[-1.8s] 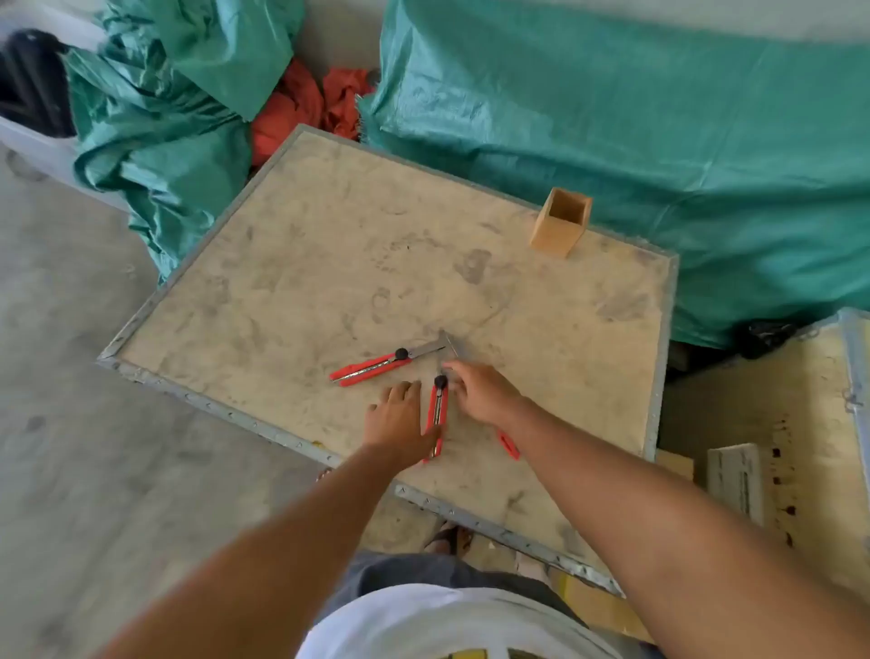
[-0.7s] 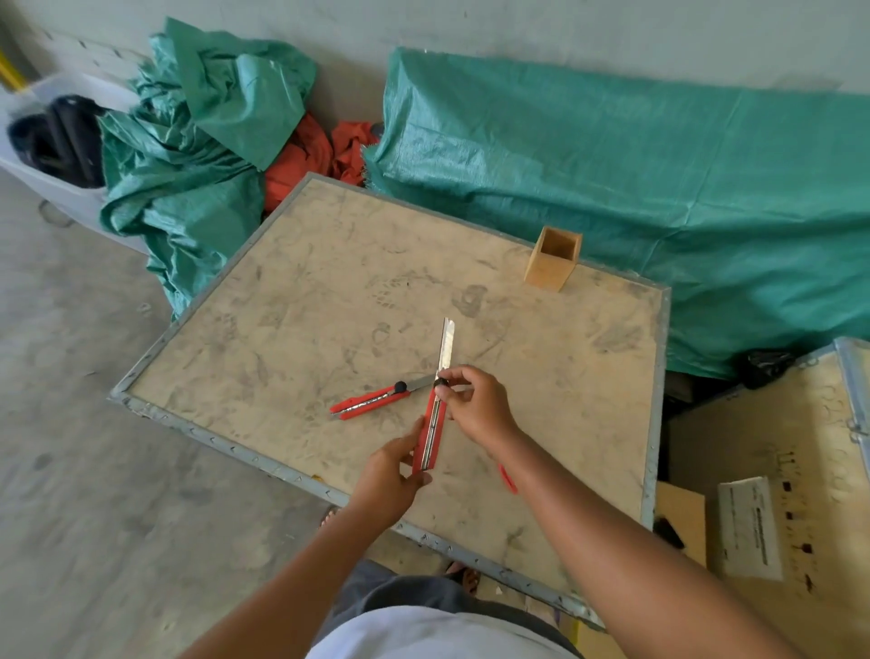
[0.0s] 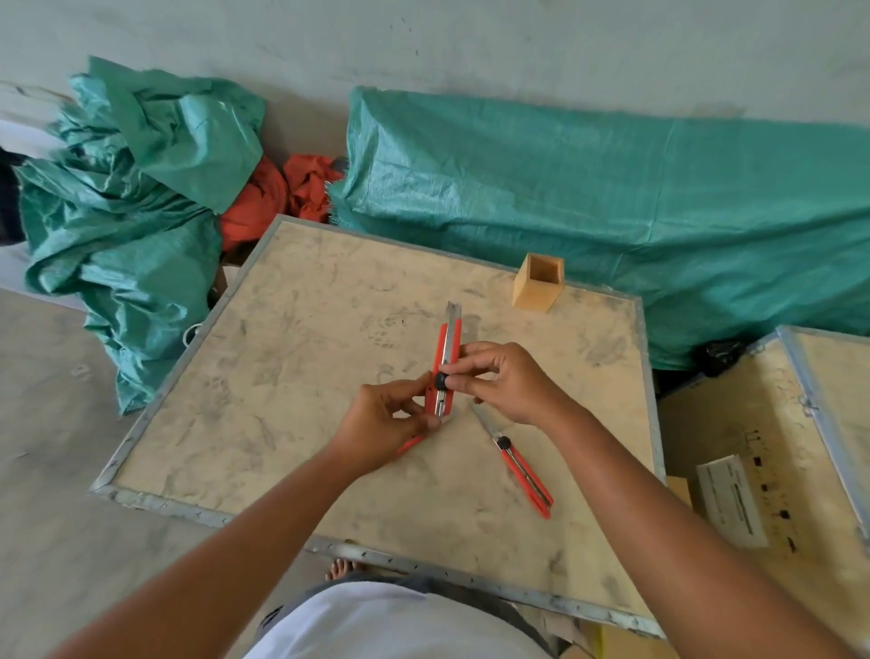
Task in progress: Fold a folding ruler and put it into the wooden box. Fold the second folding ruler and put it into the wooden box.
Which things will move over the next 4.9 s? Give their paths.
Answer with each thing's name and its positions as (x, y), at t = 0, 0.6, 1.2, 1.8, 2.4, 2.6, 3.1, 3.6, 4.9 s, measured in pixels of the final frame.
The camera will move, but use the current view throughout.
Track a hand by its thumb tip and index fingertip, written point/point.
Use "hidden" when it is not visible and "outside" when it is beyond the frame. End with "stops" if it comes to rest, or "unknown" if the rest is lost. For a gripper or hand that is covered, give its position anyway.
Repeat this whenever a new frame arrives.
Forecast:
red utility knife: (446, 364) (428, 353) (454, 326) (536, 288) (557, 253) (548, 265) (547, 275) (553, 264) (553, 264)
red utility knife: (408, 444) (408, 444) (408, 444) (408, 444) (408, 444) (408, 444) (408, 444) (408, 444) (428, 422)
left hand: (433, 424)/(438, 375) (398, 410)/(414, 367) (422, 381)/(439, 336) (517, 333)/(526, 291) (556, 280)/(534, 235) (547, 284)/(527, 247) (542, 281)/(526, 254) (446, 363)/(437, 340) (402, 440)/(419, 399)
right hand: (450, 383)/(441, 369) (406, 388)/(414, 367) (426, 350)/(440, 340) (545, 292)/(544, 273) (574, 248)/(572, 238) (564, 258)/(560, 248) (569, 269)/(568, 256) (485, 366)/(481, 352) (442, 381)/(441, 369)

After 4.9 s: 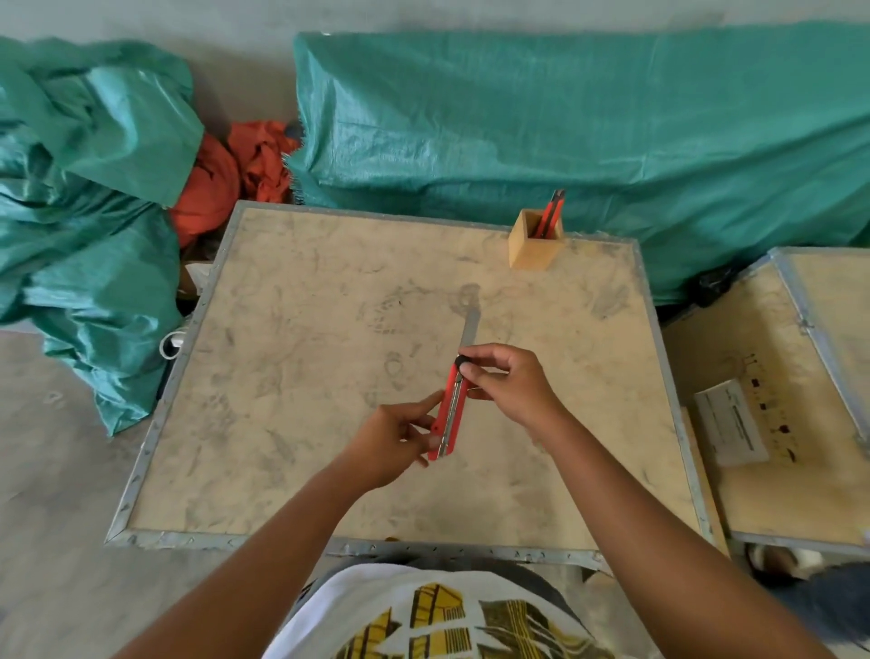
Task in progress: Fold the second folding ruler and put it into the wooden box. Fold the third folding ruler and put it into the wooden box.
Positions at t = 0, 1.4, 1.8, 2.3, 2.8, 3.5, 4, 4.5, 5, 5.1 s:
red utility knife: (450, 408) (483, 327) (495, 322) (556, 251) (553, 195) (534, 221) stops
red utility knife: (539, 435) (539, 435) (539, 435) (539, 435) (539, 435) (539, 435) (539, 435) (544, 442) (545, 452) (544, 450)
left hand: (434, 437)/(443, 391) (488, 387)/(491, 338) (496, 380)/(499, 332) (547, 279)/(574, 237) (540, 230)/(521, 196) (531, 240)/(535, 220) (536, 307)/(515, 285) (559, 466)/(531, 436) (550, 463)/(554, 452) (547, 465)/(555, 453)
right hand: (465, 369)/(460, 356) (505, 379)/(496, 352) (518, 351)/(508, 332) (577, 254)/(567, 232) (567, 195)/(560, 180) (560, 217)/(547, 201) (554, 309)/(541, 301) (546, 422)/(525, 410) (543, 423)/(535, 412) (543, 421)/(536, 410)

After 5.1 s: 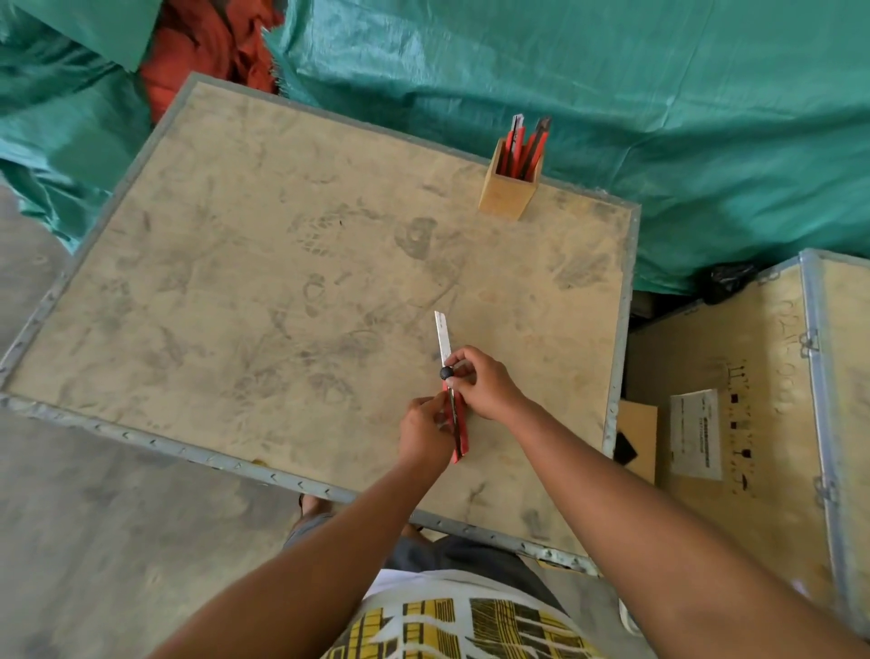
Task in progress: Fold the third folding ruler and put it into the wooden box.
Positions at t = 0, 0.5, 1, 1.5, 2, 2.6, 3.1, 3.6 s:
red utility knife: (454, 413) (436, 354) (391, 294) (389, 266) (411, 260) (450, 252) (524, 180) (539, 145)
left hand: (442, 428)/(456, 418) (420, 376)/(435, 339) (363, 321)/(376, 287) (348, 295)/(367, 256) (375, 290)/(394, 250) (428, 288)/(442, 245) (494, 203)/(513, 170) (521, 161)/(502, 118)
right hand: (454, 383)/(450, 370) (452, 318)/(455, 305) (377, 328)/(377, 306) (360, 310)/(359, 273) (381, 302)/(387, 262) (430, 281)/(448, 269) (535, 177)/(537, 144) (553, 141)/(552, 120)

